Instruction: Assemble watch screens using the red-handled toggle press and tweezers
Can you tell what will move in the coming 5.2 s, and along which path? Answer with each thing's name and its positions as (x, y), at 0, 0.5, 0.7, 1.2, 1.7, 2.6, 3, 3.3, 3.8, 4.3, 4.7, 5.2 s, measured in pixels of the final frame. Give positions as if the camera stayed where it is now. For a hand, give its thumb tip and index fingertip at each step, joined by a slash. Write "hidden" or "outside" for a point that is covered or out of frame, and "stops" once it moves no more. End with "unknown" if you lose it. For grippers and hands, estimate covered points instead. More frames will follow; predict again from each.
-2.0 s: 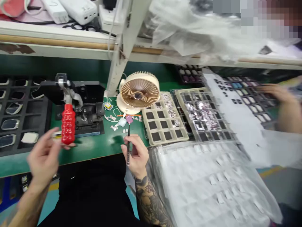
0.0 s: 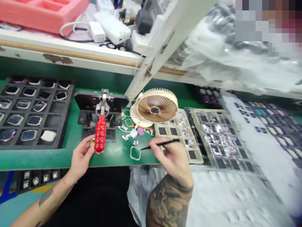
black tweezers: (161, 144) (154, 145) (159, 159) (147, 147) stops
smartwatch case: (93, 143) (98, 149) (107, 151) (107, 150) (107, 149) (108, 150) (107, 151) (116, 156) (110, 152) (111, 151) (112, 153) (122, 162)
left hand: (96, 144)/(96, 135) (101, 150)/(101, 147) (108, 154)/(108, 149) (108, 153)/(108, 145) (108, 152)/(107, 146) (109, 153)/(107, 146) (109, 155)/(108, 149) (118, 159)/(119, 158) (111, 152)/(113, 153) (112, 153)/(115, 153) (115, 156)/(116, 153) (127, 166)/(127, 163)
right hand: (146, 143)/(144, 145) (153, 141)/(152, 134) (157, 156)/(157, 146) (183, 157)/(180, 150) (182, 130)/(185, 128) (185, 130)/(186, 127) (199, 133)/(193, 128) (163, 166)/(162, 161) (117, 148)/(116, 148) (120, 147)/(123, 146) (114, 155)/(116, 151) (126, 176)/(132, 164)

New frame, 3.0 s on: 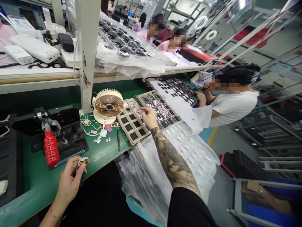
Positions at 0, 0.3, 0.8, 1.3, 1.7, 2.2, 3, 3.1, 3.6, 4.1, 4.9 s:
red toggle press handle: (51, 149) (51, 149) (51, 149) (51, 149) (51, 149) (51, 149) (51, 149) (51, 149) (51, 149) (51, 149) (47, 126)
smartwatch case: (83, 162) (92, 161) (83, 160) (84, 159) (85, 160) (98, 163) (96, 163) (94, 160) (72, 161) (66, 164) (54, 167)
white watch back cover: hidden hidden hidden hidden hidden hidden (203, 165) (192, 168) (81, 158) (66, 163) hidden
left hand: (85, 164)/(83, 160) (93, 162)/(95, 161) (83, 160)/(87, 160) (85, 160)/(88, 159) (89, 161)/(91, 158) (103, 164)/(103, 162) (100, 162)/(95, 153) (98, 160)/(93, 154) (73, 165)/(75, 153) (65, 166)/(66, 157) (61, 171)/(55, 164)
right hand: (144, 112)/(140, 110) (127, 146)/(125, 143) (88, 153)/(88, 154) (90, 151)/(92, 148) (87, 161)/(87, 156) (105, 172)/(104, 159) (200, 168)/(199, 159) (191, 169)/(192, 163) (85, 162)/(81, 155) (71, 164)/(69, 157) (45, 150)/(46, 118)

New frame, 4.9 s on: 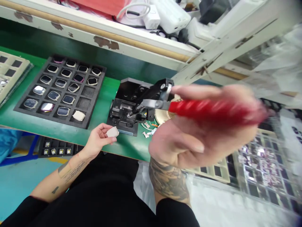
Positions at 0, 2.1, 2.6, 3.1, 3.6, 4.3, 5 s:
red toggle press handle: (217, 112) (206, 112) (151, 124) stops
black tweezers: (167, 150) (167, 150) (167, 150) (166, 157) (145, 152) (150, 156) (193, 139)
smartwatch case: (93, 81) (93, 81) (92, 79) (103, 101) (122, 137) (120, 136) (124, 140)
left hand: (118, 139)/(113, 130) (82, 106)/(83, 98) (94, 83)/(92, 82) unknown
right hand: (174, 131)/(180, 95) (149, 104)/(154, 94) (173, 142)/(178, 134) (171, 156)/(170, 148) (134, 148)/(133, 144) (142, 152)/(141, 148) (184, 134)/(179, 137)

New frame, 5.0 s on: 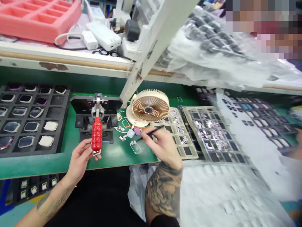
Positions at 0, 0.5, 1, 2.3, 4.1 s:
black tweezers: (152, 132) (148, 150) (141, 146) stops
smartwatch case: (96, 151) (106, 149) (110, 153) (99, 152) hidden
left hand: (94, 145)/(95, 141) (105, 151)/(103, 146) (109, 154)/(108, 149) (102, 154)/(104, 152) unknown
right hand: (141, 130)/(140, 133) (146, 145)/(144, 137) (178, 153)/(173, 147) (108, 149)/(104, 148) (240, 222)/(237, 212)

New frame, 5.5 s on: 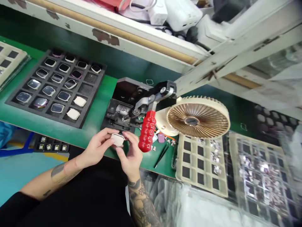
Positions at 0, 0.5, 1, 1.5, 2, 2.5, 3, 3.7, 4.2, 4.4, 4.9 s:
red toggle press handle: (148, 131) (148, 131) (148, 131) (150, 129) (193, 43) (193, 43) (193, 43) (218, 24) (145, 132) stops
smartwatch case: hidden hidden hidden hidden (120, 121) (120, 124) (135, 139) (86, 91) stops
smartwatch case: (117, 140) (116, 142) (117, 142) (106, 135) (94, 131) (103, 129) (115, 120) (97, 119) hidden hidden hidden
smartwatch case: (96, 68) (96, 68) (96, 68) (96, 68) (96, 68) (96, 68) (96, 68) (96, 68) (96, 68) (97, 69) (85, 55)
left hand: (116, 139)/(119, 132) (117, 148)/(120, 135) (115, 144)/(120, 136) (109, 131)/(111, 127) (106, 137)/(101, 128) (108, 134)/(110, 126) (118, 132)/(122, 126) (84, 88)/(86, 86) (100, 71)/(99, 68) (104, 68)/(97, 69) (84, 42)/(87, 59)
right hand: (119, 145)/(123, 134) (121, 143)/(120, 137) (121, 143)/(119, 140) (134, 145)/(142, 131) (149, 148)/(156, 132) (124, 129)/(119, 119) (136, 146)/(139, 134) unknown

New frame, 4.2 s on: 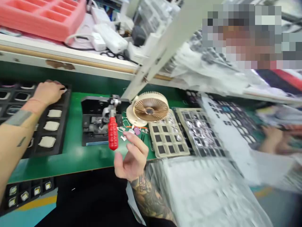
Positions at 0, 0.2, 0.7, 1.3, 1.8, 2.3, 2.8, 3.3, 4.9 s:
black tweezers: (142, 147) (143, 147) (146, 152) (121, 158) (135, 152) (134, 154) (138, 149) (154, 115) (142, 142)
smartwatch case: (62, 90) (63, 90) (46, 81) (95, 152) (114, 148) (110, 152) (108, 147) (110, 147) (116, 151)
left hand: (67, 91)/(65, 88) (70, 87)/(63, 89) (42, 71)/(50, 85) (97, 152)/(96, 143) (119, 149)/(115, 140) (115, 151)/(117, 144) (114, 147)/(112, 137) (111, 145)/(110, 141) (118, 152)/(117, 151)
right hand: (120, 150)/(129, 143) (140, 146)/(142, 136) (145, 155)/(144, 148) (111, 155)/(109, 153) (130, 151)/(127, 149) (125, 151)/(124, 148) (133, 149)/(132, 146) (144, 117)/(142, 120) unknown

